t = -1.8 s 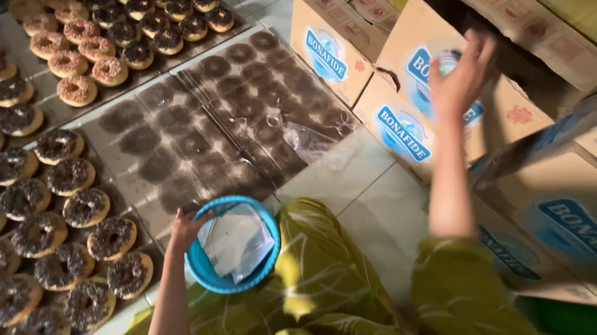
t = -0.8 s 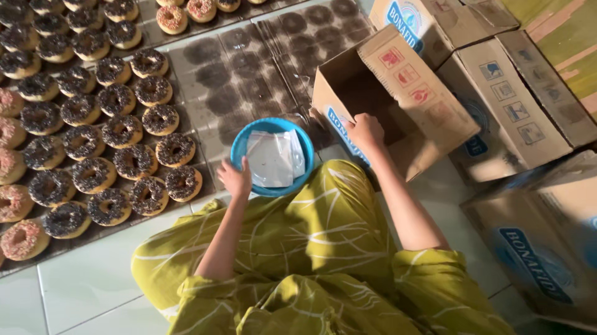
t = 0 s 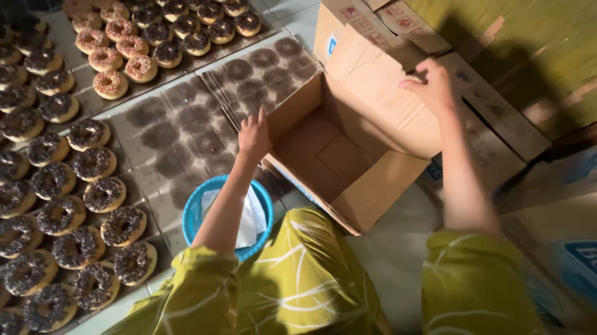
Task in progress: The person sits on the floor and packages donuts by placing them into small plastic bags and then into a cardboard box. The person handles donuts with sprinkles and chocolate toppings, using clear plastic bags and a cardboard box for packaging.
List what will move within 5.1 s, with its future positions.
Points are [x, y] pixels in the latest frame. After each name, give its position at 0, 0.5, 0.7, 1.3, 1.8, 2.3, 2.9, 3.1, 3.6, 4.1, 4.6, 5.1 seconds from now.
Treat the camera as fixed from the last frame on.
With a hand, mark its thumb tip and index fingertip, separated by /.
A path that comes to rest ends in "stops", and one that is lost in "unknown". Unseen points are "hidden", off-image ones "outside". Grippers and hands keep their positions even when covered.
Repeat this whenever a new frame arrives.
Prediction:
open Bonafide cardboard box: [345, 149] [330, 150] [319, 147] [327, 142] [316, 141] [322, 140] [323, 125] [325, 128] [322, 131] [348, 119] [349, 138] [344, 198]
left hand: [264, 135]/[259, 107] [278, 130]/[280, 130] [307, 145]/[308, 144] [295, 126]/[290, 124] [246, 90]/[232, 73] [243, 127]/[243, 125] [302, 135]/[296, 134] [336, 171]/[323, 163] [289, 177]/[292, 175] [337, 138]/[297, 126] [334, 158]/[309, 156] [263, 224]/[247, 210]
right hand: [402, 85]/[417, 72] [349, 116]/[363, 114] [343, 113]/[353, 104] [357, 106]/[366, 102] [355, 113]/[363, 104] [320, 170]/[334, 170] [383, 130]/[399, 91] [397, 119]/[400, 83] [401, 124]/[411, 106] [422, 132]/[436, 112] [426, 147]/[439, 126] [407, 168]/[439, 142]

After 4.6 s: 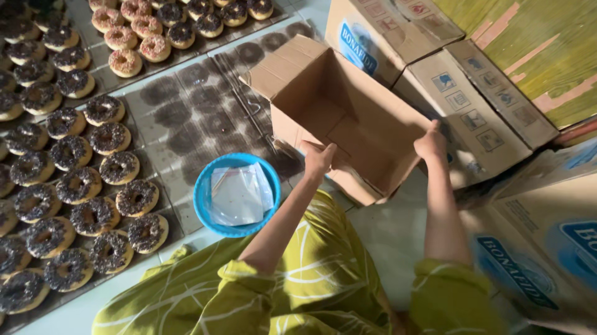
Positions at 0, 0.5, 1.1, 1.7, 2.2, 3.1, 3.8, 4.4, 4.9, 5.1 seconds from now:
open Bonafide cardboard box: [347, 123] [364, 148] stops
small clear plastic bag: hidden hidden [215, 206] [168, 254] [170, 303] [199, 273] [226, 276] [179, 288] [96, 283] [101, 267]
chocolate sprinkle donut: [147, 233] [147, 233] [147, 233] [147, 233] [147, 233] [147, 233] [147, 233] [147, 233] [147, 233] [164, 231]
left hand: [333, 144]/[309, 142] [262, 203]/[248, 190] [229, 208]/[230, 213] [172, 257]/[180, 251] [128, 301]/[174, 284] [194, 250]/[206, 251] [229, 264]/[236, 257] [144, 272]/[162, 247] [47, 296]/[68, 284] [45, 296]/[80, 274]
right hand: [423, 137]/[437, 118] [401, 155]/[433, 130] [351, 180]/[365, 163] [239, 233]/[242, 236] [209, 269]/[199, 260] [199, 274]/[202, 263] [219, 296]/[204, 271] [156, 332]/[151, 282] [165, 272]/[168, 258] [156, 262]/[166, 220]

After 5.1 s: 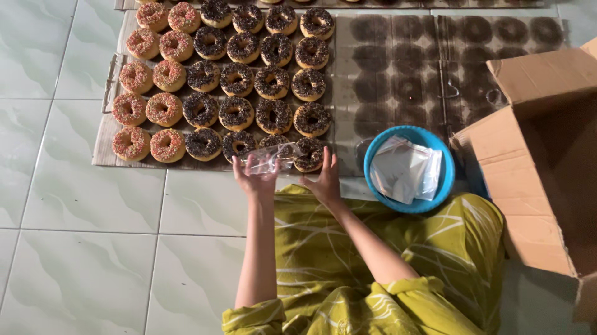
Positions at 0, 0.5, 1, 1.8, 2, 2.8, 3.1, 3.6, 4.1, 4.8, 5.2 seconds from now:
small clear plastic bag: [271, 159] [275, 145] [309, 154] [361, 174] [370, 179] [364, 155] [365, 179] [367, 179] [339, 166] [392, 197] [400, 198]
chocolate sprinkle donut: [309, 154] [328, 159] [373, 179] [371, 186] [377, 185] [371, 160] [368, 178] [370, 178] [341, 166] [395, 211] [401, 213]
left hand: [232, 159]/[252, 155] [233, 142]/[255, 140] [281, 144]/[284, 139] [348, 171]/[356, 165] [366, 174]/[373, 169] [359, 174]/[346, 165] [331, 161]/[367, 154] [339, 160]/[372, 156] [305, 160]/[336, 148] [363, 180]/[368, 182] [377, 179]/[378, 179]
right hand: [301, 178]/[328, 147] [327, 171]/[353, 145] [382, 196]/[398, 152] [378, 212]/[417, 178] [384, 203]/[427, 180] [397, 184]/[395, 186] [383, 223]/[382, 222] [362, 231]/[368, 226] [390, 217]/[385, 207] [422, 181]/[423, 184] [433, 187]/[427, 183]

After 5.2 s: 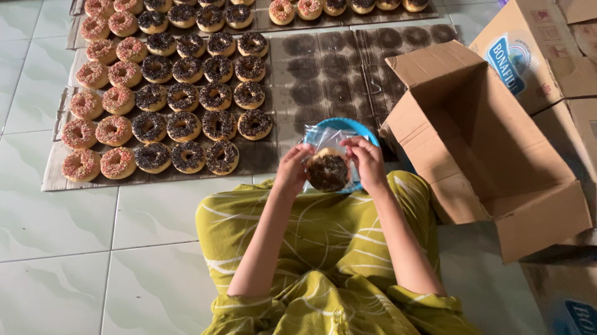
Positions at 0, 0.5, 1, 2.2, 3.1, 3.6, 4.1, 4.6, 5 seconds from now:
small clear plastic bag: [327, 161] [323, 157] [324, 156] [358, 148] [359, 155] [355, 157] [352, 157] [359, 165] [360, 159]
chocolate sprinkle donut: [327, 170] [323, 161] [324, 157] [358, 151] [360, 156] [355, 158] [353, 157] [358, 166] [359, 161]
left hand: [307, 147]/[309, 149] [298, 135]/[296, 140] [298, 139]/[296, 142] [351, 150]/[345, 143] [341, 151]/[347, 149] [341, 147]/[345, 146] [339, 140]/[336, 139] [339, 139]/[343, 140] [341, 150]/[341, 137]
right hand: [351, 148]/[345, 145] [348, 149]/[341, 137] [347, 144]/[348, 143] [370, 129]/[359, 127] [367, 126]/[363, 130] [367, 129]/[361, 133] [366, 128]/[361, 132] [354, 145]/[337, 152] [350, 137]/[335, 139]

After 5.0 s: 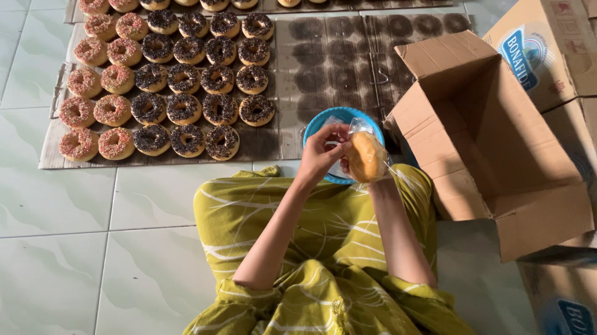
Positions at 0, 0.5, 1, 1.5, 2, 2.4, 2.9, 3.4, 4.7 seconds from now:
small clear plastic bag: [367, 154] [359, 151] [353, 154] [334, 151] [339, 149] [336, 146] [341, 147] [341, 146] [444, 101]
chocolate sprinkle donut: [366, 156] [359, 154] [354, 157] [334, 153] [340, 151] [337, 149] [342, 149] [341, 148] [444, 101]
left hand: [349, 144]/[349, 131] [342, 135]/[337, 126] [337, 136]/[333, 129] [311, 131]/[315, 132] [323, 127]/[320, 125] [309, 121]/[312, 123] [302, 113]/[307, 122] [316, 121]/[315, 122] [347, 110]/[355, 112]
right hand: [357, 132]/[341, 132] [349, 131]/[341, 134] [355, 137]/[344, 136] [347, 141]/[338, 137] [355, 136]/[348, 136] [361, 133]/[356, 135] [377, 128]/[370, 131] [377, 129]/[369, 134] [436, 107]/[439, 104]

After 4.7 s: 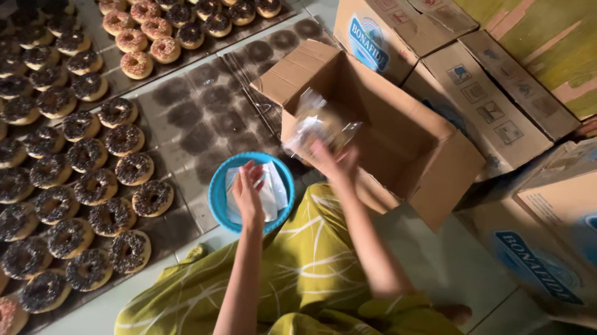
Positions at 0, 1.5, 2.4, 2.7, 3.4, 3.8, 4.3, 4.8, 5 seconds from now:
small clear plastic bag: [322, 130] [348, 111] stops
chocolate sprinkle donut: [322, 130] [348, 111] stops
small clear plastic bag: hidden hidden [248, 198] [245, 204] [226, 247] [232, 266] [222, 289] [229, 285] [234, 285]
left hand: [244, 170]/[255, 165] [219, 210]/[217, 210] [205, 252]/[198, 259] [216, 240]/[212, 238] [202, 231]/[203, 228] [199, 239]/[203, 243] [196, 247]/[202, 251] [209, 251]/[208, 252] [207, 240]/[217, 243]
right hand: [316, 142]/[320, 134] [250, 245]/[245, 241] [250, 215]/[255, 199] [251, 205]/[254, 206] [233, 231]/[235, 214] [234, 234]/[230, 230] [232, 250]/[226, 250] [235, 245]/[231, 243] [231, 236]/[232, 247]

